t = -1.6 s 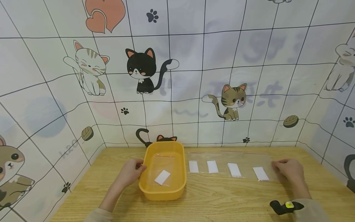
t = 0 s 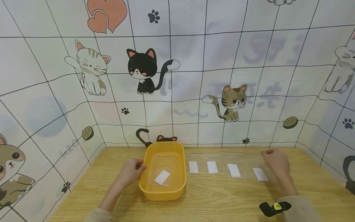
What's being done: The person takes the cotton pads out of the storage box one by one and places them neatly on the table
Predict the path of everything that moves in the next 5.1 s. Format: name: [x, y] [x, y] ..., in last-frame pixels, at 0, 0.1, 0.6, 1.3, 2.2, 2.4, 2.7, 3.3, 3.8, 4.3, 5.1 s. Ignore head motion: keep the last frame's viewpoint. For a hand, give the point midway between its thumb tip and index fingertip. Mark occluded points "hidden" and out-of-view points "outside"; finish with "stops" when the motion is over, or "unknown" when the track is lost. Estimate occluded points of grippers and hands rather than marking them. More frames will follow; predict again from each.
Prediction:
right hand: [268, 153] [266, 152] [256, 149] [243, 145] [217, 147] [212, 147] [204, 147] [191, 149] [181, 152] [175, 154] [170, 166]

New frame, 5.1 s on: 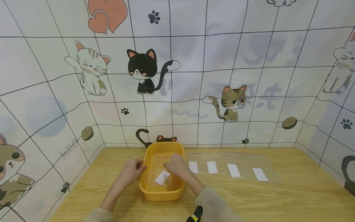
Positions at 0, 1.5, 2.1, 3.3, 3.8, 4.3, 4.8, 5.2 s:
clear zip bag with white cotton pad: [163, 173] [161, 173] hidden [159, 164] [162, 162] [165, 160] [170, 158] [174, 157]

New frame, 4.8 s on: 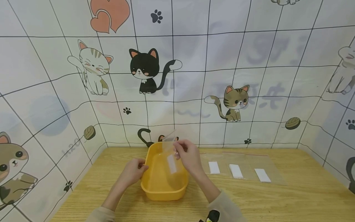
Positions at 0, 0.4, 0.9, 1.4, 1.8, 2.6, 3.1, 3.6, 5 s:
clear zip bag with white cotton pad: [171, 158] [176, 157] [182, 156] [188, 157] [194, 159] [201, 164] [205, 170] [206, 178] [207, 192]
right hand: [176, 145] [181, 143] [187, 142] [194, 145] [202, 147] [210, 150] [212, 155] [211, 163] [217, 179]

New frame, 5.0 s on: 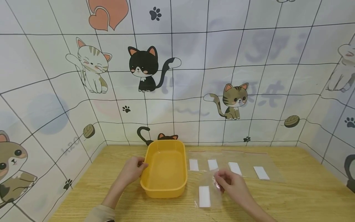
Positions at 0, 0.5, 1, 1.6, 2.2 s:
clear zip bag with white cotton pad: [206, 190] [207, 194] [206, 198] [204, 195] [209, 196]
right hand: [216, 177] [217, 182] [217, 187] [217, 187] [222, 187]

